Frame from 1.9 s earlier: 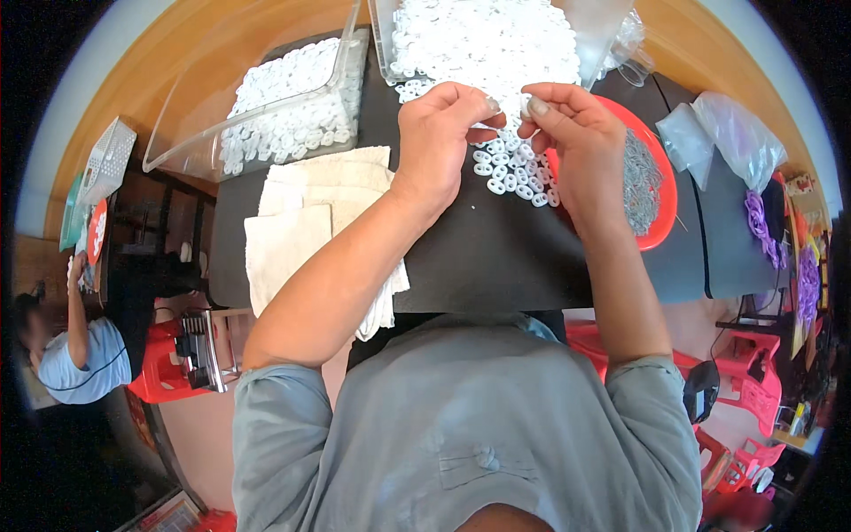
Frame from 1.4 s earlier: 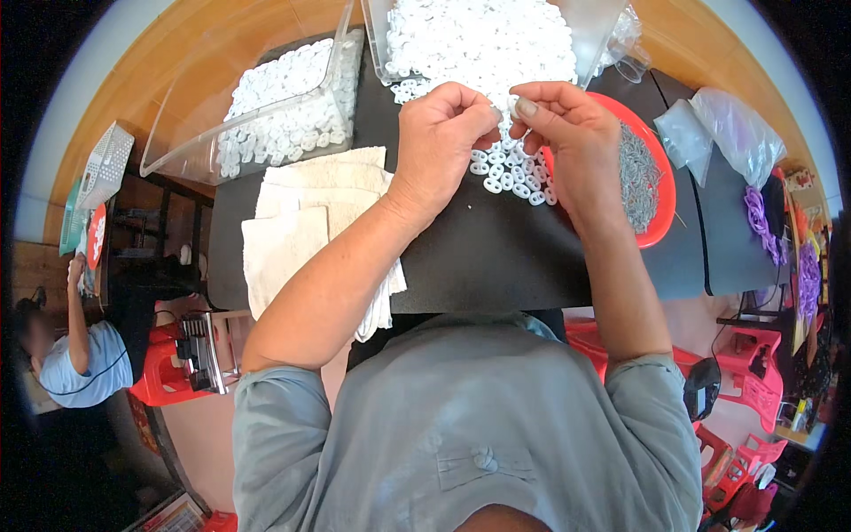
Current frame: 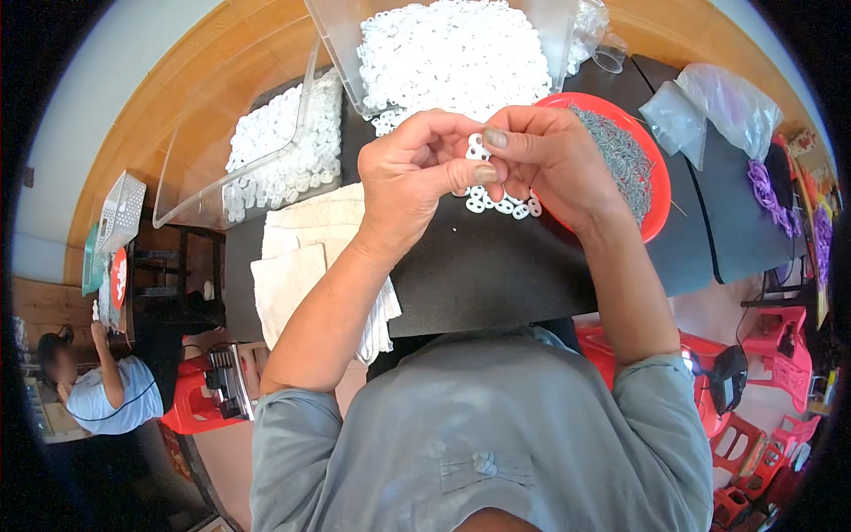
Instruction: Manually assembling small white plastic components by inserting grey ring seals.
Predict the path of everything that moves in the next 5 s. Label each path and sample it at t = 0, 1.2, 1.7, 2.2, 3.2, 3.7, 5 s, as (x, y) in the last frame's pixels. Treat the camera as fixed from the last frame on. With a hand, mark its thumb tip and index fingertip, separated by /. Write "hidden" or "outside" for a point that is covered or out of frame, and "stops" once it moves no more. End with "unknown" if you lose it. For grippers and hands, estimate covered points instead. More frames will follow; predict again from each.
thin grey seal: hidden hidden hidden (591, 149) (467, 129) (473, 130) (475, 114)
left hand: (488, 164)/(480, 133) (446, 157)/(436, 143) (444, 164)/(435, 151) (445, 184)/(437, 172) (457, 128)/(461, 142) (459, 130)/(461, 142) (439, 160)/(440, 155)
right hand: (489, 133)/(487, 152) (304, 55)/(316, 59) (586, 168)/(585, 155) (596, 153)/(596, 147) (475, 129)/(471, 125) (480, 131)/(476, 126) (483, 117)/(481, 112)

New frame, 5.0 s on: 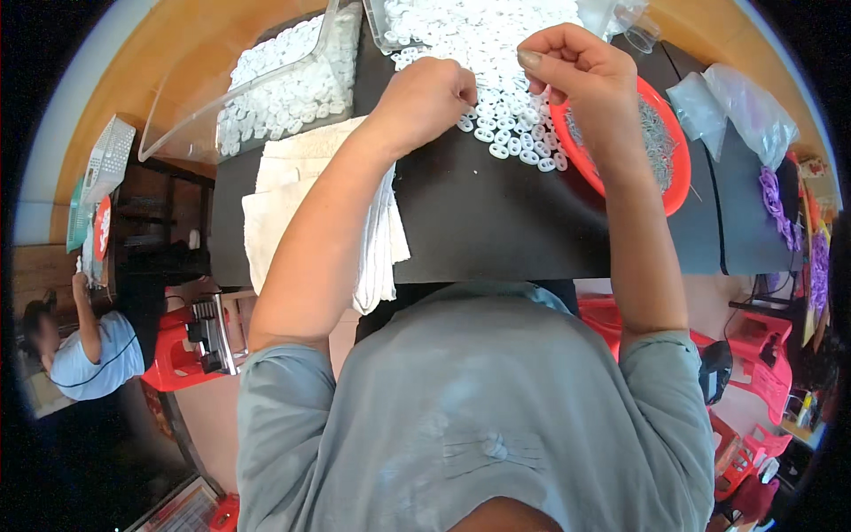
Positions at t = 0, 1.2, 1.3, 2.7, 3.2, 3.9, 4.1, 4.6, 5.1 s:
thin grey seal: (516, 55) (504, 69) (503, 72) (497, 68) (497, 69) (491, 65) (496, 65) (497, 69) (485, 77)
left hand: (462, 101)/(463, 97) (464, 114)/(458, 105) (474, 113)/(470, 105) (489, 65)/(489, 66) (487, 66)/(491, 67) (484, 64)/(483, 64) (489, 67)/(488, 73) (492, 71)/(492, 81) (481, 73)/(481, 87)
right hand: (524, 58)/(521, 54) (513, 71)/(514, 67) (513, 73)/(513, 71) (506, 69)/(506, 72) (507, 67)/(506, 73) (505, 67)/(501, 66) (511, 67)/(508, 64) (509, 71)/(509, 66) (494, 74)/(494, 71)

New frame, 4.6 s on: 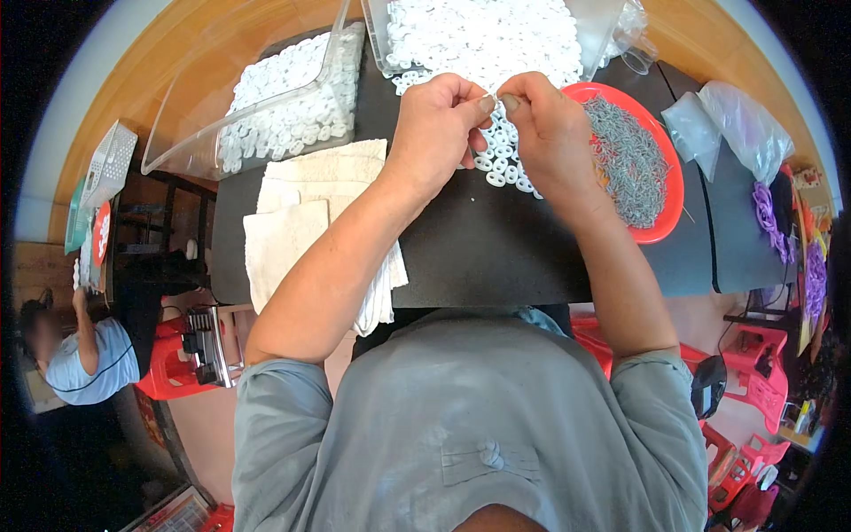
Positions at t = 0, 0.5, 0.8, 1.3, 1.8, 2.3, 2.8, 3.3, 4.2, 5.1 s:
white oval plastic piece: (489, 97) (479, 103) (443, 70) (448, 66) (476, 79) (481, 86) (479, 84) (493, 95) stops
white oval plastic piece: hidden hidden hidden (466, 117) (457, 127) (458, 131) (460, 137) (512, 92) (526, 85) (512, 90)
left hand: (491, 99)/(491, 109) (481, 100)/(481, 115) (444, 67)/(445, 74) (445, 65)/(448, 69) (459, 76)/(468, 80) (464, 83)/(473, 83) (463, 80)/(471, 82) (483, 90)/(487, 100) (489, 87)/(492, 99) (491, 89)/(492, 101)
right hand: (508, 99)/(508, 94) (493, 102)/(493, 99) (486, 120)/(482, 106) (477, 134)/(468, 122) (457, 134)/(452, 126) (457, 156)/(450, 134) (466, 146)/(458, 129) (522, 90)/(514, 84) (534, 80)/(524, 69) (524, 89)/(511, 72)

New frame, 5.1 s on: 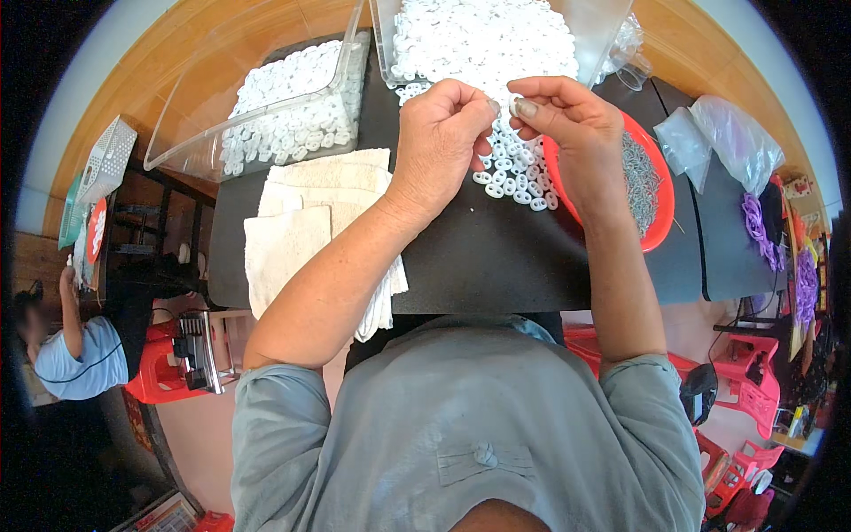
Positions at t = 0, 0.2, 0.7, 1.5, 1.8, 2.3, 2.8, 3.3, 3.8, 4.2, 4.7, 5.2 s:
white oval plastic piece: (500, 106) (499, 107) (497, 111) (513, 124) (511, 129) (514, 132) (507, 136) hidden hidden hidden hidden hidden
white oval plastic piece: (513, 105) (511, 106) (502, 103) (516, 113) (512, 119) (514, 121) (504, 129) (497, 64) hidden hidden hidden hidden
left hand: (493, 104)/(494, 115) (493, 104)/(493, 114) (490, 103)/(494, 113) (525, 134)/(523, 104) (522, 135)/(516, 108) (531, 147)/(519, 112) (526, 145)/(510, 123) (427, 63)/(427, 67) (452, 142)/(448, 129) (456, 149)/(446, 137) (448, 144)/(438, 140) (465, 148)/(466, 146)
right hand: (524, 104)/(513, 88) (524, 105)/(513, 88) (518, 100)/(504, 94) (535, 107)/(524, 123) (526, 112)/(518, 131) (533, 112)/(524, 133) (520, 123)/(518, 143) (504, 56)/(496, 72) (331, 269)/(300, 236) (612, 329)/(613, 299) (608, 159)/(608, 138) (613, 160)/(614, 151)

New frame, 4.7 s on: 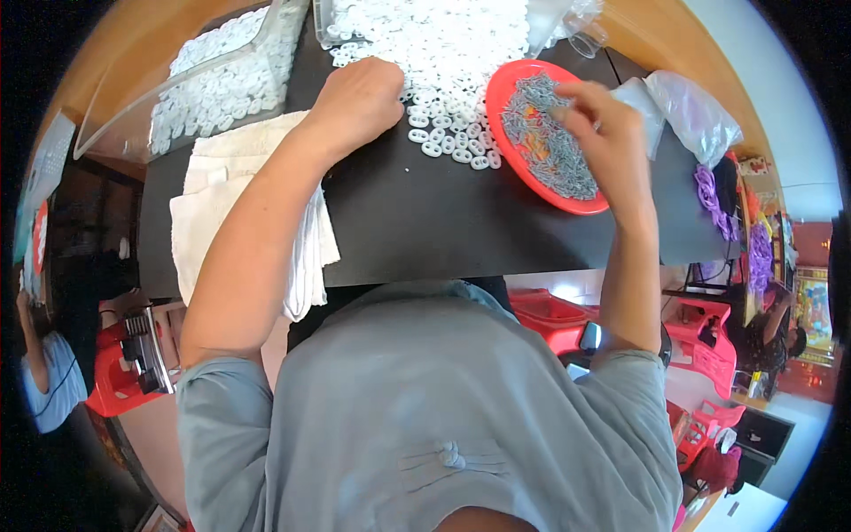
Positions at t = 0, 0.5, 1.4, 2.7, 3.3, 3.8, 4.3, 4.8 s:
thin grey seal: hidden (560, 114) (451, 73) (442, 72) (440, 70) (439, 62) (438, 64) (427, 62)
white oval plastic piece: hidden hidden hidden (398, 125) (427, 70) (433, 64) (430, 62) (422, 61)
left hand: (389, 103)/(378, 98) (407, 106)/(408, 104) (439, 72)/(438, 87) (392, 124)/(385, 116) (417, 70)/(419, 70) (425, 63)/(425, 66) (427, 63)/(428, 66) (424, 60)/(421, 61)
right hand: (564, 118)/(564, 96) (567, 122)/(567, 113) (461, 75)/(457, 77) (451, 76)/(450, 70) (447, 73)/(447, 76) (449, 65)/(444, 65) (446, 66)/(443, 67) (438, 65)/(435, 67)

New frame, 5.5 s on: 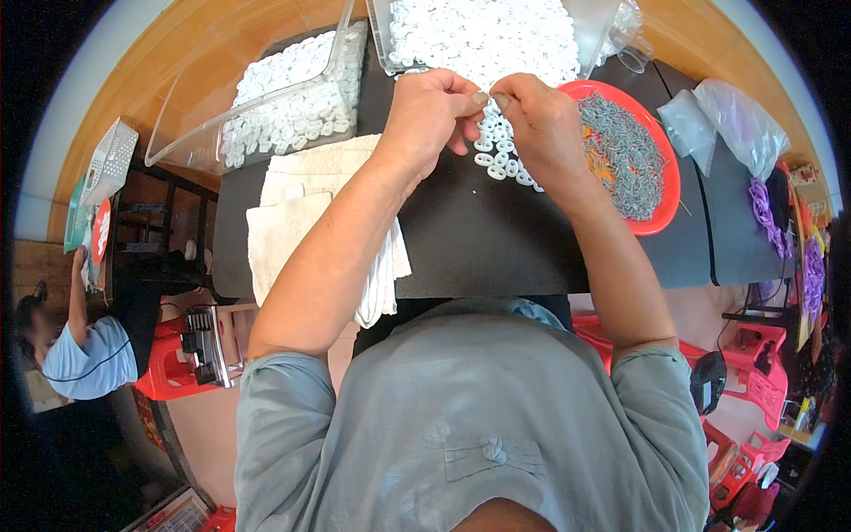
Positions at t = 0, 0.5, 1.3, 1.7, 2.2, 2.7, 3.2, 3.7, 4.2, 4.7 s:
white oval plastic piece: (485, 96) (481, 99) (466, 81) (459, 75) (461, 65) (463, 63) (490, 85) (491, 85) (495, 89) (490, 93)
white oval plastic piece: hidden hidden (490, 141) (483, 117) (452, 128) (457, 139) (508, 84) (508, 83) (505, 85) (498, 88)
left hand: (484, 96)/(481, 103) (485, 102)/(482, 112) (462, 80)/(463, 86) (456, 74)/(460, 81) (450, 65)/(460, 69) (449, 67)/(464, 69) (481, 81)/(485, 91) (482, 82)/(486, 93) stops
right hand: (501, 97)/(502, 93) (496, 103)/(497, 102) (498, 142)/(487, 137) (487, 118)/(482, 119) (462, 131)/(450, 123) (460, 143)/(455, 129) (523, 86)/(516, 77) (519, 85)/(513, 75) (516, 87)/(510, 78) (509, 93)/(503, 82)

